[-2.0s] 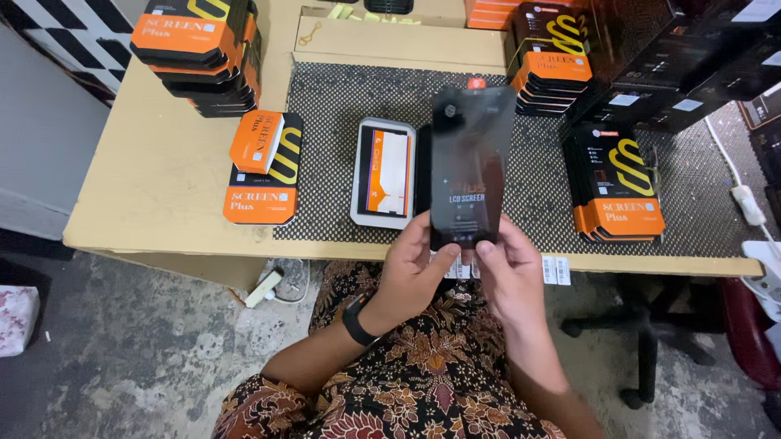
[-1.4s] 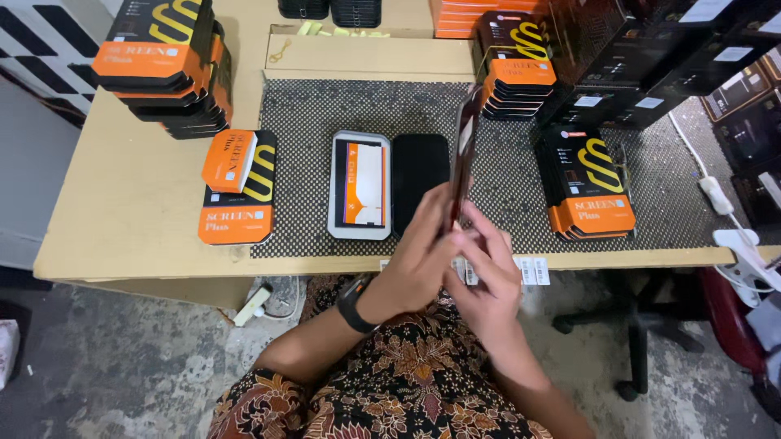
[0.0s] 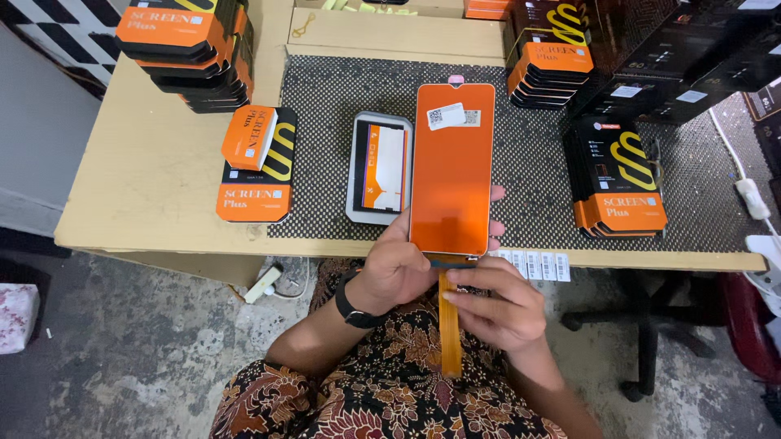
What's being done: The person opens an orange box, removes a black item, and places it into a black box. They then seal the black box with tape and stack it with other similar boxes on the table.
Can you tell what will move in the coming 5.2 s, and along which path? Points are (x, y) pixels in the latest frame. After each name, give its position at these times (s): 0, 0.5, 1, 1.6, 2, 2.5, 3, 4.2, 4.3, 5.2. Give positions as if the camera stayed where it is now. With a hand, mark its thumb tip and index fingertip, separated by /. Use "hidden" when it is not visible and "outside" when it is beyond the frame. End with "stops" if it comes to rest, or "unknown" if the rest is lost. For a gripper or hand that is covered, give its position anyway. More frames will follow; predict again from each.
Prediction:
phone LCD screen: (453, 169) (443, 162) (438, 162) (474, 178) (426, 158) (443, 173) (460, 180) (505, 226) (502, 228) (447, 208)
left hand: (429, 276)/(473, 191) (437, 261)/(471, 190) (433, 245)/(461, 181) (474, 272)/(485, 219) (437, 252)/(457, 189) (458, 277)/(472, 199) (460, 276)/(483, 203) (459, 300)/(498, 224) (456, 293)/(497, 222) (447, 212)/(471, 196)
right hand: (448, 305)/(443, 309) (463, 350)/(457, 341) (456, 326)/(457, 327) (530, 271)/(515, 253) (500, 309)/(477, 312) (502, 281)/(482, 281) (504, 273)/(483, 269) (554, 237)/(544, 210) (550, 237)/(540, 210) (601, 304)/(568, 285)

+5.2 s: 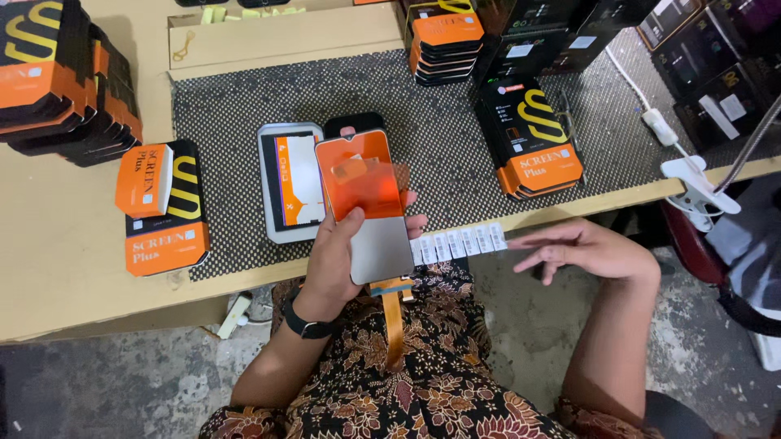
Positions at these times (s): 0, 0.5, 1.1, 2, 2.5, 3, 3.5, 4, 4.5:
phone LCD screen: (365, 207) (365, 210) (360, 202) (346, 209) (320, 197) (412, 198) (388, 159) (360, 154) (356, 166)
small barcode sticker: (499, 237) (464, 242) (376, 232) (363, 224) hidden hidden hidden hidden hidden
left hand: (364, 213)/(389, 189) (374, 209)/(390, 185) (358, 207)/(374, 199) (337, 209)/(373, 186) (341, 236)/(334, 171) (403, 252)/(393, 183) (378, 157)/(376, 115) (352, 143)/(340, 109) (356, 156)/(337, 130)
right hand: (539, 263)/(508, 251) (472, 279)/(471, 258) (361, 239)/(369, 242) (406, 230)/(440, 162) (458, 259)/(401, 222) (411, 271)/(407, 231) (401, 205)/(385, 169) (389, 231)/(377, 180) (387, 230)/(377, 198)

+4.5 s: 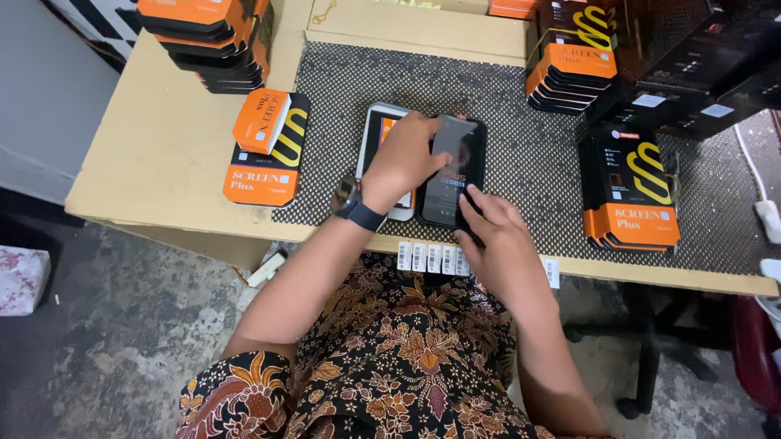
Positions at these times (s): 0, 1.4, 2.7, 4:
black tin case with yellow logo: (420, 171) (417, 166) (455, 173) (537, 241)
orange and white card: (386, 129) (451, 175) hidden hidden
left hand: (451, 162)/(440, 132) (399, 241)/(384, 192) (439, 233)/(447, 211) (244, 150)/(256, 106)
right hand: (459, 239)/(459, 206) (443, 260)/(441, 214) (481, 212)/(476, 172) (582, 252)/(554, 237)

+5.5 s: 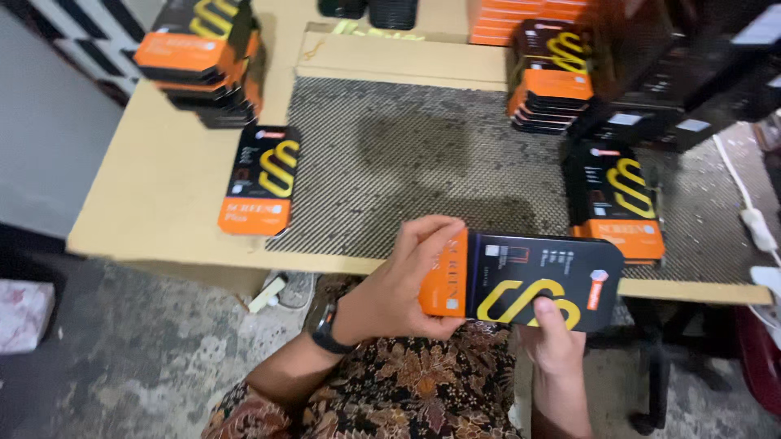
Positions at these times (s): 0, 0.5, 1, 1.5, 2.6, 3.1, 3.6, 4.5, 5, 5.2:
black tin case with yellow logo: (525, 279) (531, 282) (592, 284) (669, 182) (640, 193) (594, 200) stops
orange Screen Plus sleeve: (444, 273) (463, 275) (515, 305) (647, 232) (641, 230) (610, 238) stops
black tin case with yellow logo: (261, 179) (261, 179) (261, 179) (261, 179) (261, 179) (261, 179) (250, 177) (585, 244) (478, 236) (451, 205)
orange Screen Plus sleeve: (254, 216) (254, 216) (254, 216) (254, 216) (254, 216) (254, 216) (259, 215) (256, 192) (242, 178) (242, 178)
left hand: (464, 327)/(460, 233) (475, 322)/(486, 244) (504, 291)/(520, 262) (602, 224)/(583, 189) (585, 263)/(595, 225) (414, 243)/(409, 202) (285, 223)/(253, 187) (261, 214)/(272, 166) (448, 322)/(464, 243) (450, 283)/(445, 218)
right hand: (542, 305)/(552, 269) (535, 312)/(544, 283) (588, 292)/(583, 271) (666, 248)/(741, 202) (609, 267)/(664, 212) (659, 280)/(713, 232) unknown

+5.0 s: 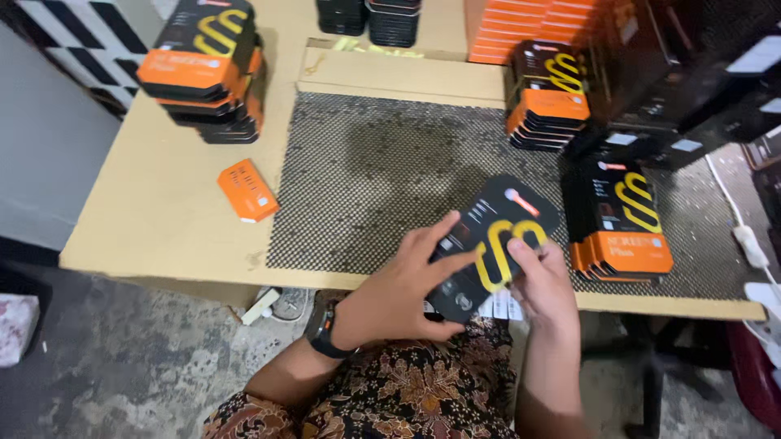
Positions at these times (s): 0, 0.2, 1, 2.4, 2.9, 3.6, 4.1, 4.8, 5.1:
black tin case with yellow logo: (488, 250) (463, 220) (456, 210) (367, 230) (374, 214) stops
orange and white card: hidden hidden hidden (371, 193) (367, 216) (354, 214) stops
phone LCD screen: hidden hidden hidden (428, 220) (428, 220) (444, 190) (452, 204) (435, 193) (429, 196)
clear printed protective film: hidden hidden hidden (428, 220) (428, 220) (444, 190) (452, 204) (429, 261) (463, 318)
left hand: (459, 336)/(476, 257) (461, 296)/(456, 232) (450, 262)/(438, 205) (394, 262)/(389, 229) (403, 281)/(389, 233) (403, 290)/(390, 250) (429, 290)/(437, 288) (415, 287)/(417, 285) (399, 293)/(373, 317)
right hand: (512, 248)/(504, 247) (510, 256)/(511, 212) (468, 256)/(495, 205) (412, 180)/(416, 166) (459, 171)/(462, 171) (477, 141)/(471, 127) (510, 156)/(501, 134) (439, 327)/(443, 322) (528, 369)/(525, 365)

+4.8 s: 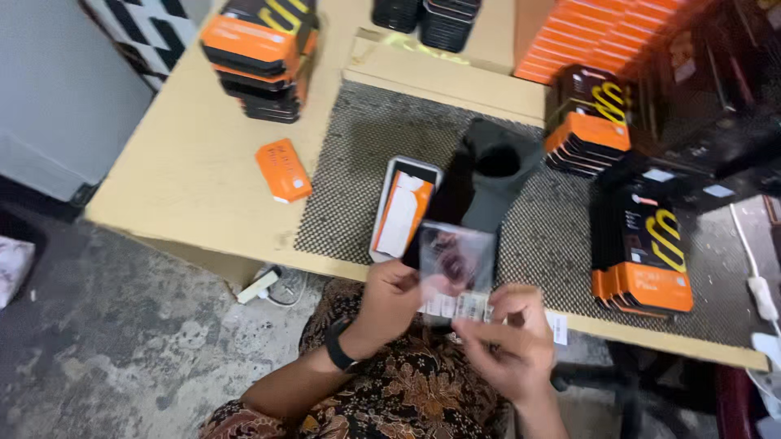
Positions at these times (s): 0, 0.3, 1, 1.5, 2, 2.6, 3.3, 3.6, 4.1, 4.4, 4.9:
phone LCD screen: (476, 201) (470, 204) (537, 251) (532, 268) (519, 272) (526, 257) (498, 246) (496, 243) (496, 244) (504, 255) (500, 266)
clear printed protective film: (456, 268) (487, 330) (522, 327) (505, 351) (491, 363) (501, 348) (470, 317) (469, 311) (484, 304) (504, 258) (500, 266)
left hand: (447, 292)/(447, 290) (433, 296)/(402, 316) (446, 295)/(438, 283) (442, 314)/(453, 274) (426, 314)/(435, 273) (426, 298)/(437, 262) (414, 266)/(426, 244) (414, 265)/(425, 242) (419, 268)/(427, 249) (432, 283)/(444, 231) (428, 286)/(447, 244)
right hand: (462, 335)/(469, 330) (554, 389)/(552, 385) (626, 365)/(620, 358) (600, 382)/(595, 380) (575, 386)/(570, 381) (588, 375)/(589, 381) (560, 356)/(559, 348) (563, 347)/(560, 339) (582, 324)/(578, 316) (598, 291)/(591, 290) (594, 298)/(607, 285)

